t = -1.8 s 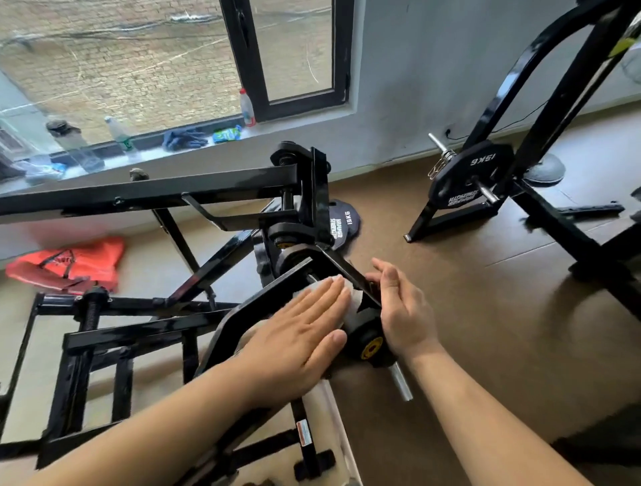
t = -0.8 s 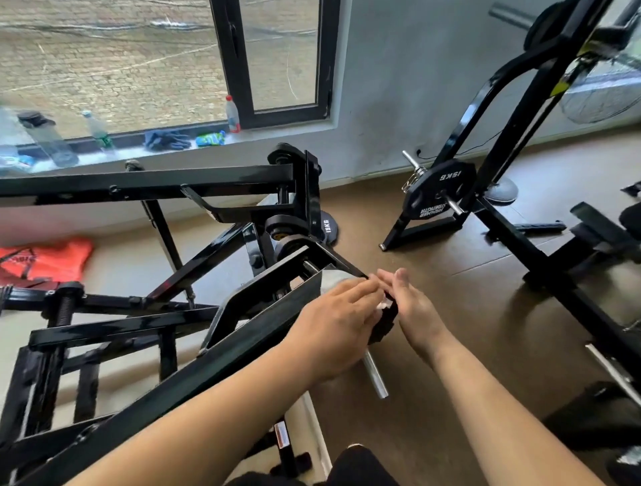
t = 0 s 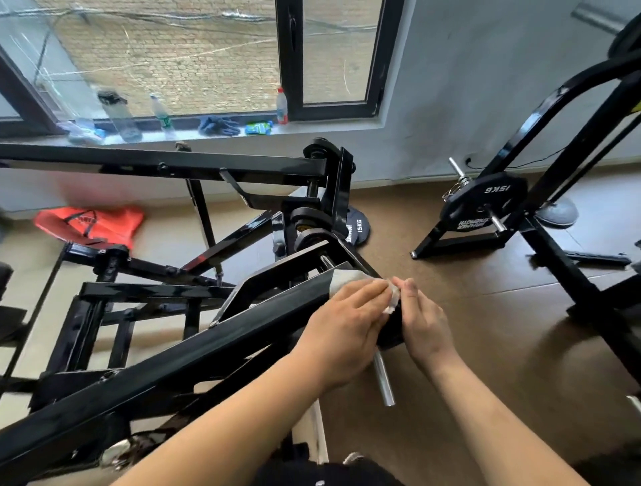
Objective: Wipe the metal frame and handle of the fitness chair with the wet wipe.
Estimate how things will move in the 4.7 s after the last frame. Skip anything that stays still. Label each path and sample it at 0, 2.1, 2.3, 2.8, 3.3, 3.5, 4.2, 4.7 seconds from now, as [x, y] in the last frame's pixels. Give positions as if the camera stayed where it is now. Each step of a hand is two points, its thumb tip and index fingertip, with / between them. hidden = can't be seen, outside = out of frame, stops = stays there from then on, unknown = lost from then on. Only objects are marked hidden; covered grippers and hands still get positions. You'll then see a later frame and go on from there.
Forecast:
white wet wipe: [353, 282] [358, 255] [377, 282] [358, 271] [363, 237] [293, 217] [297, 240] [344, 165]
left hand: [385, 312]/[390, 291] [329, 283]/[334, 266] [316, 293]/[325, 273] [305, 287]/[313, 266] [272, 268]/[281, 250] [267, 265]/[271, 246] [271, 271]/[274, 253] [300, 210]/[304, 191]
right hand: [410, 281]/[389, 278] [366, 264]/[355, 249] [388, 295]/[373, 270] [359, 260]/[352, 257] [364, 238]/[353, 253] [304, 222]/[291, 211] [304, 237]/[294, 245] [347, 168]/[354, 157]

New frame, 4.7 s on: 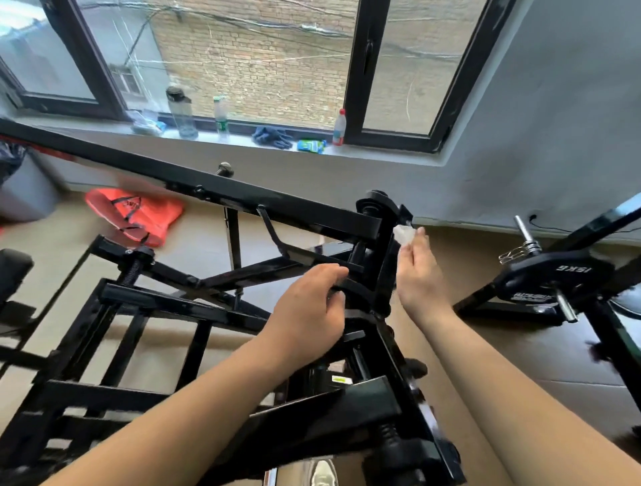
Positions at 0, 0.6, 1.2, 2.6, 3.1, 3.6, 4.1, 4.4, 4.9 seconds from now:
white wet wipe: [404, 235] [390, 243] [390, 257] [274, 243] [286, 249] [265, 324] [277, 347] [266, 392] [297, 346]
left hand: [339, 291]/[348, 265] [334, 284]/[343, 263] [316, 300]/[327, 282] [255, 313]/[264, 292] [249, 338]/[257, 318] [261, 312]/[262, 299] [274, 346]/[280, 341] [296, 340]/[290, 369] [300, 342]/[284, 366]
right hand: [407, 242]/[417, 226] [374, 254]/[398, 236] [379, 270]/[396, 249] [276, 259]/[282, 230] [299, 251]/[305, 254] [265, 295]/[255, 320] [316, 344]/[312, 321] [339, 319]/[335, 306] [364, 333]/[369, 312]

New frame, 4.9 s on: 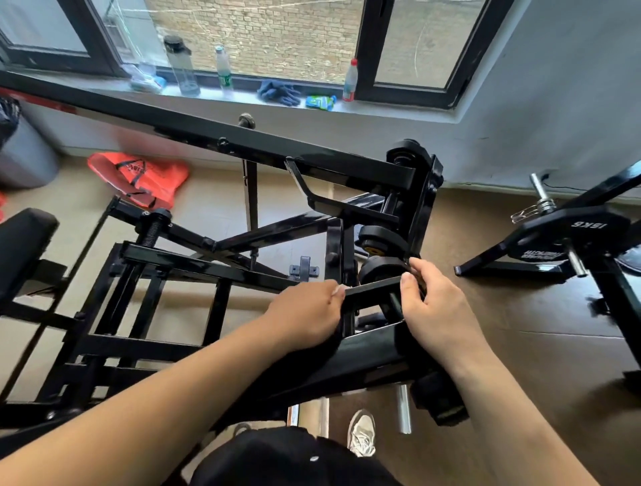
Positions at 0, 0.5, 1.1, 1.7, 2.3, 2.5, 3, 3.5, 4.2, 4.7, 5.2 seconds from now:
white wet wipe: [340, 290] [312, 298] [324, 261] [349, 307] [300, 318] [326, 307] [298, 317] [289, 325] [309, 345] [179, 381] [158, 388]
left hand: [342, 286]/[328, 308] [312, 300]/[306, 315] [323, 263]/[327, 273] [340, 301]/[359, 293] [241, 312]/[240, 289] [252, 318]/[258, 299] [240, 325]/[251, 302] [228, 336]/[245, 314] [244, 330]/[256, 305] [120, 360]/[131, 329] [58, 387]/[77, 383]
right hand: [407, 274]/[408, 257] [411, 270]/[404, 257] [412, 269]/[406, 260] [361, 301]/[347, 261] [297, 322]/[300, 312] [328, 311]/[342, 298] [300, 325]/[304, 308] [286, 336]/[288, 321] [297, 350]/[321, 358] [173, 387]/[187, 389] [109, 388]/[164, 414]

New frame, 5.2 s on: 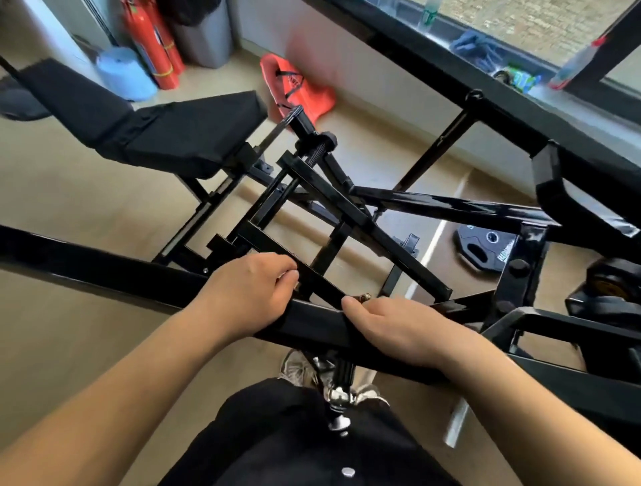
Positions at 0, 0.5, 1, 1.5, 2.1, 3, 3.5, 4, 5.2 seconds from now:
white wet wipe: [386, 319] [372, 316] hidden hidden hidden hidden outside outside [83, 181]
left hand: [293, 270]/[297, 272] [333, 291]/[337, 270] [242, 240]/[258, 223] [159, 239]/[179, 233] [23, 203]/[51, 193] outside outside outside [80, 176]/[84, 177]
right hand: [342, 296]/[362, 338] [360, 317]/[365, 326] [258, 278]/[274, 307] [199, 264]/[246, 307] [86, 234]/[134, 284] outside outside outside [97, 180]/[100, 180]

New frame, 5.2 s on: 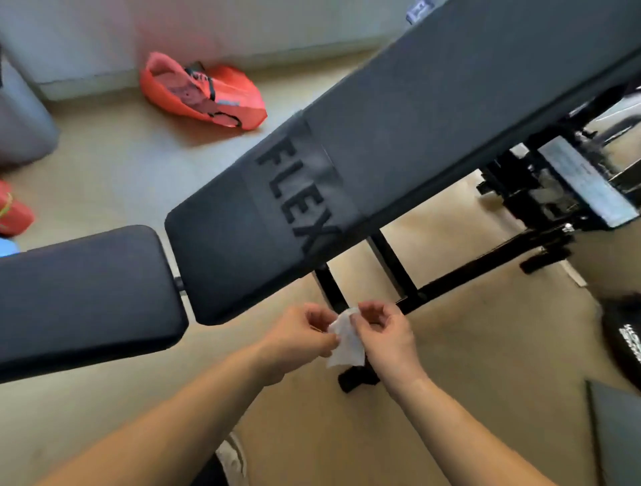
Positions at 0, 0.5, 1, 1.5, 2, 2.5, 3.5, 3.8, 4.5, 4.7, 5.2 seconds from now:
white wet wipe: [346, 339] [343, 320] [339, 312] [341, 304] [335, 307] [328, 301] [321, 283] [320, 291] [339, 296] [323, 290] [339, 317]
left hand: [340, 336]/[343, 331] [348, 309]/[340, 309] [346, 292]/[341, 297] [334, 296]/[331, 304] [329, 291]/[325, 304] [324, 285]/[322, 298] [305, 302]/[303, 293] [304, 307]/[303, 297] [312, 303]/[313, 297] [313, 304]/[315, 296] [313, 311]/[317, 301]
right hand: [352, 315]/[358, 307] [343, 304]/[343, 307] [346, 306]/[342, 303] [366, 296]/[363, 293] [356, 292]/[354, 298] [337, 297]/[333, 290] [318, 288]/[333, 270] [316, 303]/[330, 278] [329, 328]/[330, 307] [328, 298]/[330, 278] [349, 344]/[347, 319]

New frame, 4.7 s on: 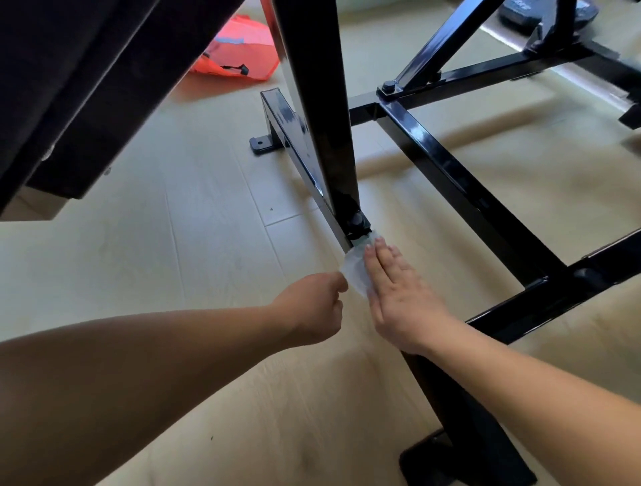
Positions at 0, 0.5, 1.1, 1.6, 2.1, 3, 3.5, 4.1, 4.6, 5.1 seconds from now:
white wet wipe: [359, 266] [397, 323] [376, 291] [453, 369] [372, 275] [385, 298] [358, 258] [409, 307] [436, 362] [387, 261]
left hand: [338, 292]/[343, 279] [341, 308]/[348, 291] [334, 322]/[346, 299] [388, 340]/[384, 343] [327, 307]/[332, 295] [354, 315]/[356, 284] [334, 314]/[332, 284] [342, 346]/[343, 307] [414, 382]/[413, 323] [420, 288]/[376, 260]
right hand: [370, 281]/[373, 240] [423, 384]/[412, 328] [385, 317]/[381, 267] [452, 437]/[445, 368] [384, 307]/[380, 258] [409, 340]/[393, 275] [363, 275]/[369, 236] [394, 332]/[410, 280] [445, 396]/[417, 329] [480, 318]/[460, 292]

